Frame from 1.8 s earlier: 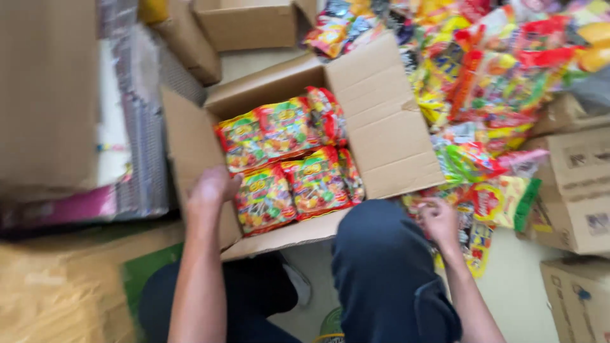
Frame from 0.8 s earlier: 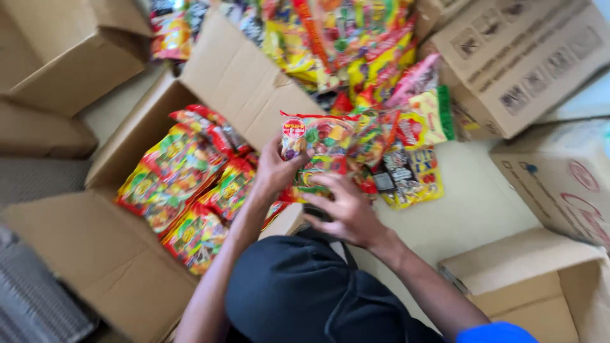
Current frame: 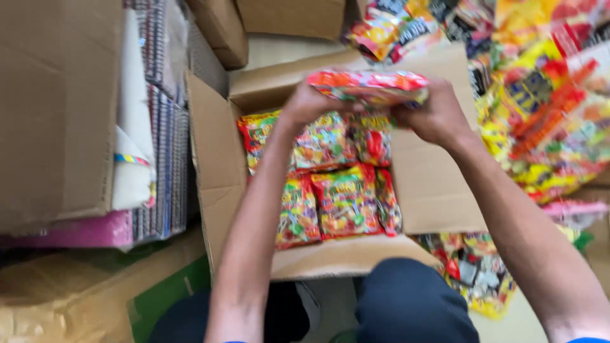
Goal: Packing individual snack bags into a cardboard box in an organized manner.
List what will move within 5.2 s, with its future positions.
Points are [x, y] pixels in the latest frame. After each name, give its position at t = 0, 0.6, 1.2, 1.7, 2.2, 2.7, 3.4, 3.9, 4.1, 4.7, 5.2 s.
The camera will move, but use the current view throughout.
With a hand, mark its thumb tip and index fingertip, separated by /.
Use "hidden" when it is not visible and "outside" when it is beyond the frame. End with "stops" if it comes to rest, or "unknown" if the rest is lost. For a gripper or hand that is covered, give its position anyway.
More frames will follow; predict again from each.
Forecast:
red Frooty lollipop bag: [367, 88] [324, 85] [335, 91] [330, 86] [336, 80] stops
red Frooty lollipop bag: [434, 248] [434, 248] [434, 248] [434, 248] [434, 248] [428, 273] [439, 298] [469, 300] [485, 288] [393, 162] [263, 68]
left hand: [356, 107]/[357, 81] [319, 98]/[315, 72] [317, 105]/[321, 82] [342, 116]/[332, 101] [499, 222]/[489, 195] [446, 264]/[438, 258] [423, 279]/[430, 253] [462, 297]/[465, 268] [472, 286]/[470, 258] [377, 170]/[383, 152] [257, 82]/[247, 59]
right hand: [391, 112]/[390, 88] [339, 78]/[337, 74] [383, 82]/[383, 75] [441, 191]/[439, 181] [463, 276]/[494, 259] [413, 274]/[437, 282] [448, 319]/[442, 300] [471, 331]/[470, 297] [478, 317]/[481, 283] [399, 190]/[404, 166] [273, 79]/[267, 61]

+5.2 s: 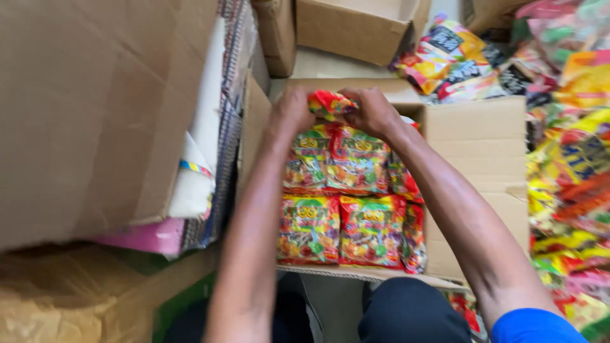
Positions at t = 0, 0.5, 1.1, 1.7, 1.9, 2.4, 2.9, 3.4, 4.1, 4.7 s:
red Frooty lollipop bag: [331, 105] [315, 117] [313, 125] [305, 123] [318, 127] [313, 125] [299, 123] stops
red Frooty lollipop bag: [524, 287] [524, 287] [524, 287] [524, 287] [524, 287] [524, 287] [524, 287] [524, 287] [526, 293] outside
left hand: [320, 116]/[315, 92] [298, 122]/[303, 106] [302, 122]/[299, 112] [279, 112]/[280, 116] [302, 118]/[299, 117] [313, 144]/[315, 122] [337, 168]/[332, 168] [552, 318]/[530, 289] [524, 287]/[522, 282] outside/[544, 322]
right hand: [340, 118]/[337, 100] [334, 121]/[338, 107] [342, 126]/[331, 119] [331, 125]/[328, 129] [334, 127]/[326, 122] [411, 191]/[409, 176] [526, 303]/[520, 294] outside [501, 300]/[513, 301] outside

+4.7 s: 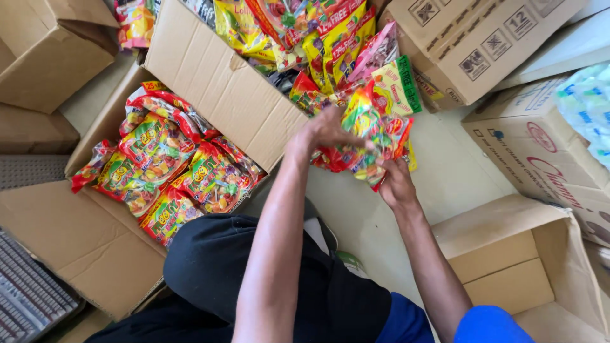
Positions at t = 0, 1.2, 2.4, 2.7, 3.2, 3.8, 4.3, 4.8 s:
red Frooty lollipop bag: [372, 133] [351, 117] [15, 98] [33, 101] [67, 114] [71, 134] [78, 122] [110, 117]
left hand: [366, 148]/[347, 116] [315, 71]/[291, 49] [53, 126]/[44, 111] [67, 120]/[54, 121] [90, 133]/[49, 127] [77, 140]/[52, 126] [70, 140]/[57, 132] [104, 130]/[102, 115]
right hand: [381, 158]/[381, 141] [364, 141]/[360, 109] [29, 96]/outside [38, 94]/[14, 75] [71, 101]/[55, 94] [92, 121]/[73, 117] [110, 105]/[97, 90] [127, 86]/[127, 82]

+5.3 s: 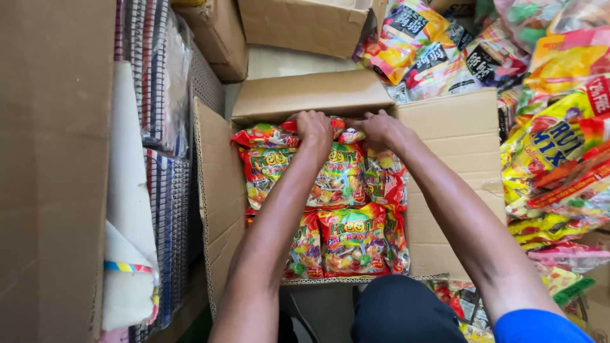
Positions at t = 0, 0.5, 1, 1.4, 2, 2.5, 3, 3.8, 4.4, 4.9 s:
red Frooty lollipop bag: hidden hidden hidden hidden hidden [464, 266] [464, 266] [464, 266] [464, 272] [493, 341]
left hand: [324, 129]/[322, 124] [331, 140]/[348, 116] [352, 144]/[339, 111] [365, 151]/[350, 115] [353, 171]/[337, 135] [322, 205]/[312, 186] [341, 273]/[330, 268] [523, 332]/[509, 299] [444, 294]/[435, 278] outside/[463, 304]
right hand: [374, 143]/[347, 125] [363, 132]/[348, 120] [368, 128]/[369, 100] [376, 186]/[380, 150] [381, 198]/[388, 156] outside/[433, 330] outside/[394, 342] outside [467, 286]/[494, 275] outside

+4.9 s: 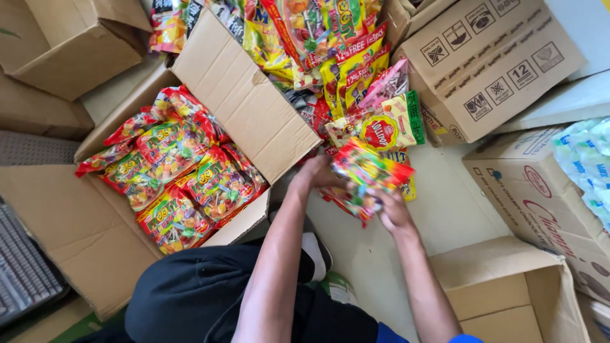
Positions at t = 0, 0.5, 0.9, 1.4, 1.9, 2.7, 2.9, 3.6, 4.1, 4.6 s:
red Frooty lollipop bag: [370, 176] [388, 184] [356, 164] [75, 190] [147, 214] [197, 203] [196, 209] [198, 204] [193, 196] [207, 202]
left hand: [349, 188]/[334, 166] [376, 191]/[360, 169] [330, 185]/[313, 126] [35, 223]/[24, 177] [153, 213]/[149, 205] [202, 216]/[192, 211] [189, 219]/[165, 201] [218, 221]/[192, 191] [214, 208]/[201, 184] [209, 174]/[204, 160]
right hand: [370, 192]/[372, 174] [392, 198]/[390, 176] [359, 207]/[352, 152] [71, 230]/[69, 180] [133, 235]/[132, 222] [204, 224]/[192, 165] [212, 221]/[174, 192] [218, 222]/[189, 191] [137, 294]/[110, 259] [378, 225]/[374, 218]

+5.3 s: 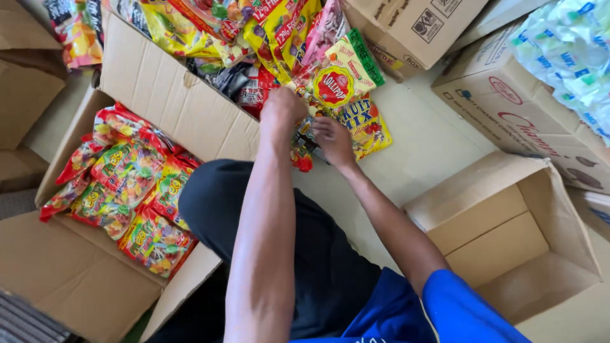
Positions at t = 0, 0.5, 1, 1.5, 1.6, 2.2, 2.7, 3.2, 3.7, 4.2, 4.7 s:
red Frooty lollipop bag: [302, 151] [294, 148] [333, 119] [357, 106] [364, 108] [344, 121] [7, 117] [53, 166] [82, 164] [78, 173] [60, 186]
left hand: [301, 99]/[290, 94] [287, 91]/[282, 95] [305, 61]/[310, 103] [335, 97]/[339, 71] [341, 102]/[345, 80] [347, 127]/[336, 99] [16, 117]/[22, 77] [46, 174]/[31, 161] [126, 168]/[87, 171] [123, 162]/[95, 147] [119, 165]/[69, 150]
right hand: [314, 132]/[315, 119] [293, 156]/[294, 139] [341, 132]/[347, 117] [400, 113]/[380, 95] [404, 119]/[386, 94] [371, 139]/[367, 98] [93, 94]/[83, 44] [62, 142]/[72, 120] [107, 175]/[81, 158] [51, 171]/[8, 132] [69, 242]/[67, 227]

